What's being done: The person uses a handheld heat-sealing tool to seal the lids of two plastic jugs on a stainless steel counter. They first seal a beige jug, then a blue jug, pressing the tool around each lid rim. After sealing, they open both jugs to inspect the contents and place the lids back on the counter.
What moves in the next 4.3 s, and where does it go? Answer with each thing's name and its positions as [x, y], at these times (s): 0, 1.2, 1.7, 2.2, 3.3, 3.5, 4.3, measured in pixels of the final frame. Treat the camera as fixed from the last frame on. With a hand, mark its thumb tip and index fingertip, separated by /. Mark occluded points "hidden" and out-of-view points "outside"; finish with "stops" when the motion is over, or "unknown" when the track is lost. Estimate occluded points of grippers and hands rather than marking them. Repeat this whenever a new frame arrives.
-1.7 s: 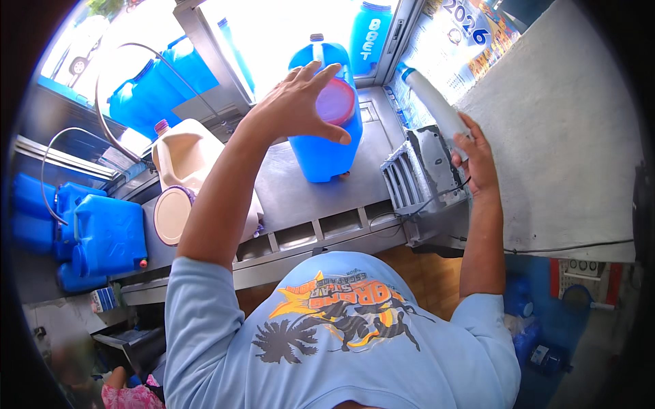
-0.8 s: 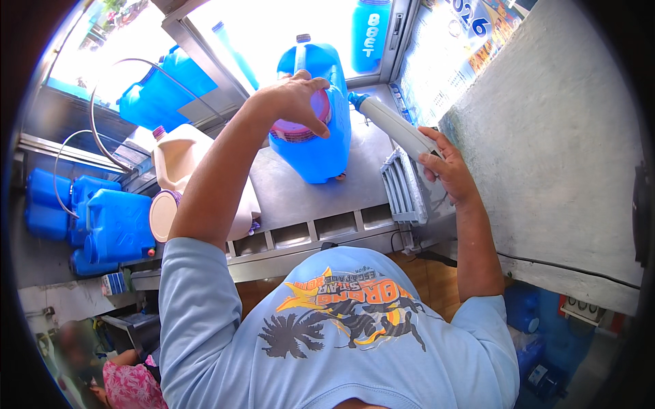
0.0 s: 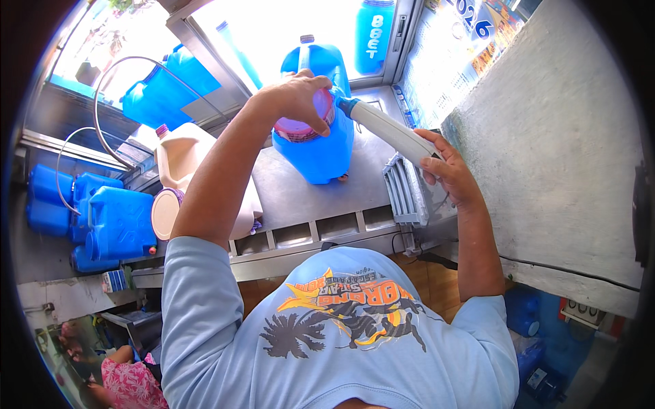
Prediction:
white heat gun with blue nozzle: [393, 133] [395, 162] [407, 154] [407, 139] [398, 140] [395, 141] [373, 147]
blue jug with red-rimmed lid: [314, 121] [307, 124] [310, 122] [305, 119] [310, 155] [308, 157] [297, 160]
left hand: [325, 137]/[328, 87] [310, 103]/[303, 75] [340, 98]/[329, 90] [322, 134]/[256, 94] [331, 133]/[282, 91] [332, 134]/[286, 90] [327, 133]/[295, 90]
right hand: [422, 163]/[415, 136] [420, 200]/[418, 168] [429, 192]/[429, 160] [431, 178]/[431, 144] [431, 176]/[425, 141] [431, 177]/[424, 140] [417, 182]/[404, 138]

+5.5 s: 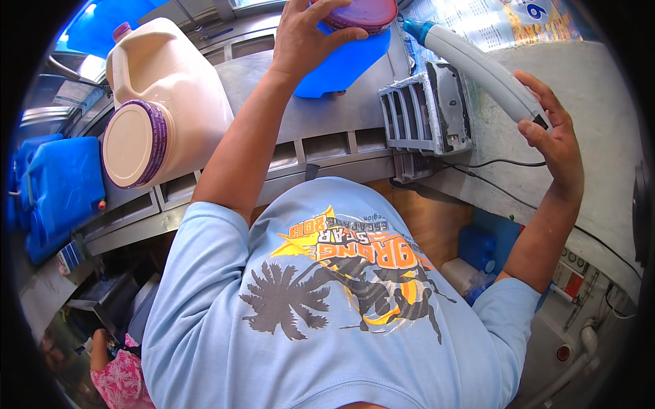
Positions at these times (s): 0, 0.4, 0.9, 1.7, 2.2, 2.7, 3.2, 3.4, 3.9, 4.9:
white heat gun with blue nozzle: [483, 70] [468, 63] [442, 43] outside outside [487, 34] [440, 90] [440, 87] [447, 81] [405, 101]
blue jug with red-rimmed lid: [348, 46] [346, 45] [339, 42] [340, 27] [341, 29] [344, 32] [344, 39] [346, 40] [346, 40] [344, 34]
left hand: [383, 22]/outside [385, 18]/outside [389, 7]/outside [380, 26]/outside [362, 37]/[360, 2] [352, 32]/[354, 7] outside outside [285, 2]/outside outside
right hand: [525, 127]/[514, 76] [518, 123]/[501, 66] [508, 97]/[480, 33] [516, 17]/outside outside [527, 66]/[509, 33] [472, 130]/[466, 93] [469, 127]/[464, 93] [467, 127]/[464, 92] [438, 143]/[437, 108]

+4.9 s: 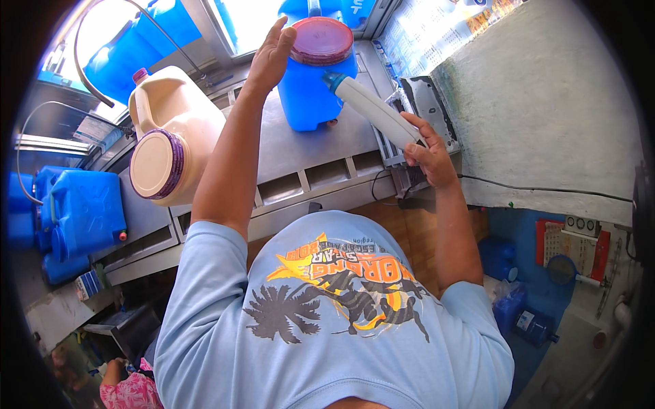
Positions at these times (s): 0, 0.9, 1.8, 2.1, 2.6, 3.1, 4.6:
white heat gun with blue nozzle: [377, 112] [380, 108] [356, 116] [380, 107] [357, 114] [386, 99] [410, 87]
left hand: [286, 30]/[278, 20] [281, 23]/[275, 20] [287, 27]/[283, 19] [289, 29]/[282, 18] [290, 30]/[284, 18] [289, 35]/[281, 21] [311, 51]/[286, 32]
right hand: [412, 142]/[407, 113] [406, 146]/[409, 114] [384, 162]/[390, 126] [392, 158]/[403, 126] [381, 161]/[396, 125] [394, 146]/[409, 111] [428, 130]/[435, 103]

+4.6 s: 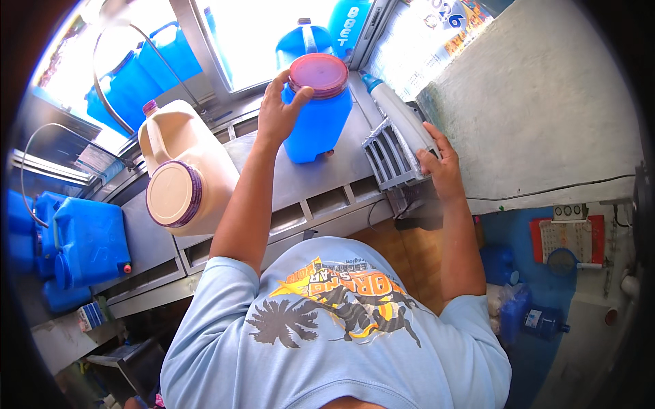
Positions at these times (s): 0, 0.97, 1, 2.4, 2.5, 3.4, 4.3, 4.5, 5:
white heat gun with blue nozzle: [400, 115] [433, 123] stops
blue jug with red-rimmed lid: [314, 96] [317, 93] [317, 93] [306, 87] [310, 85] [313, 79] [310, 84] [304, 85] [293, 82]
left hand: [313, 89]/[288, 70] [305, 97]/[279, 68] [302, 97]/[275, 71] [325, 122]/[275, 78] [329, 116]/[279, 70] [302, 96]/[265, 68] [319, 110]/[284, 66] [301, 101]/[284, 69] [299, 83]/[286, 66]
right hand: [419, 152]/[423, 127] [380, 100]/[380, 80] [365, 93]/[364, 71] [297, 94]/[286, 69] [295, 92]/[289, 68] [337, 70]/[334, 66] [315, 74]/[321, 61] [310, 103]/[320, 65] [304, 107]/[311, 64]

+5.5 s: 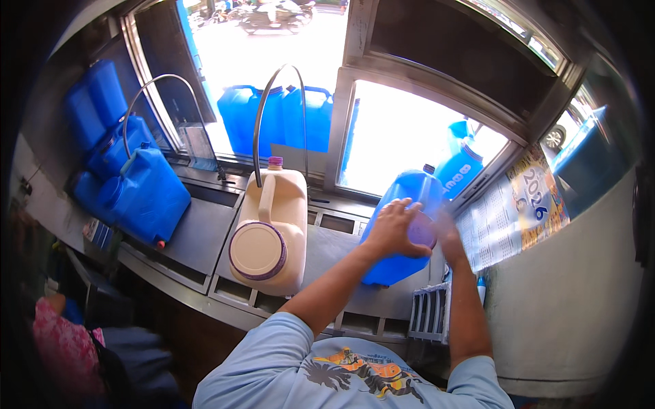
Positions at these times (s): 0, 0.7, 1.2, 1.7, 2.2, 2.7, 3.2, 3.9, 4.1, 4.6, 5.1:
blue jug with red-rimmed lid: [403, 225] [400, 224] [394, 225] [401, 225] [404, 214] [407, 202] [395, 197] [387, 157] [384, 143] [376, 144] [376, 144]
metal-framed sliding window: [420, 141] [420, 141] [420, 141] [420, 141] [415, 145] [391, 126] [318, 117] [318, 117] [318, 117] [318, 117] [302, 138]
left hand: [427, 249]/[414, 204] [426, 256]/[431, 219] [427, 257]/[431, 220] [423, 257]/[426, 220] [412, 271]/[412, 231] [410, 255]/[410, 218] [403, 233]/[403, 194] [322, 328]/[315, 311] [276, 336]/[261, 320] [245, 310]/[227, 290] [257, 304]/[214, 261]
right hand: [428, 225]/[437, 209] [427, 166]/[425, 164] [439, 178]/[439, 173] [424, 246]/[406, 247] [469, 172]/[470, 173] [450, 166]/[449, 168] [421, 221]/[418, 208] [388, 186]/[405, 173] [385, 168]/[398, 158] [379, 144]/[396, 132] [358, 140]/[355, 136]

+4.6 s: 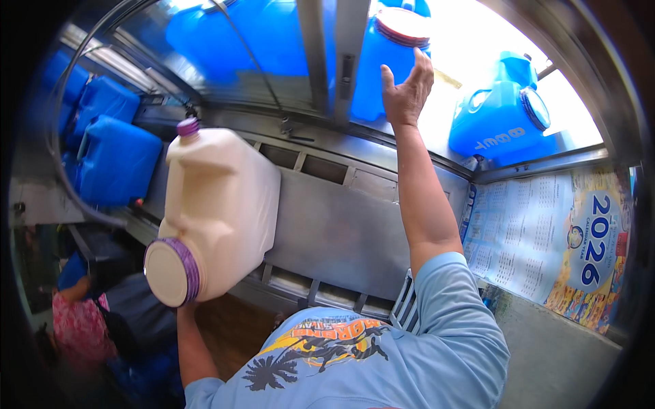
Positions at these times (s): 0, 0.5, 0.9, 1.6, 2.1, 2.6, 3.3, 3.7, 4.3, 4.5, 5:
beige jug with purple-rimmed lid: [215, 211] [208, 213] [209, 212] [219, 196] [231, 187] [239, 187] [258, 222] [257, 219] [258, 217] [261, 220] [266, 227]
metal-framed sliding window: [251, 46] [244, 68] [275, 69] hidden hidden [217, 69] stops
left hand: [207, 283]/[190, 260] [192, 312]/[155, 255] [196, 305]/[150, 243] [198, 283]/[177, 236] [202, 284]/[171, 224] [194, 280]/[169, 219] [194, 277]/[146, 225] [192, 277]/[150, 221] [192, 271]/[153, 217] [191, 271]/[159, 216] [221, 299]/[171, 263]
right hand: [382, 68]/[413, 52] [342, 63]/[338, 56] [380, 67]/[381, 58] [182, 110]/[184, 99] [206, 92]/[210, 86] [206, 110]/[216, 98] [282, 195]/[302, 201] [285, 197]/[311, 194] [285, 194]/[308, 201] [284, 193]/[309, 193] [282, 182]/[296, 180]

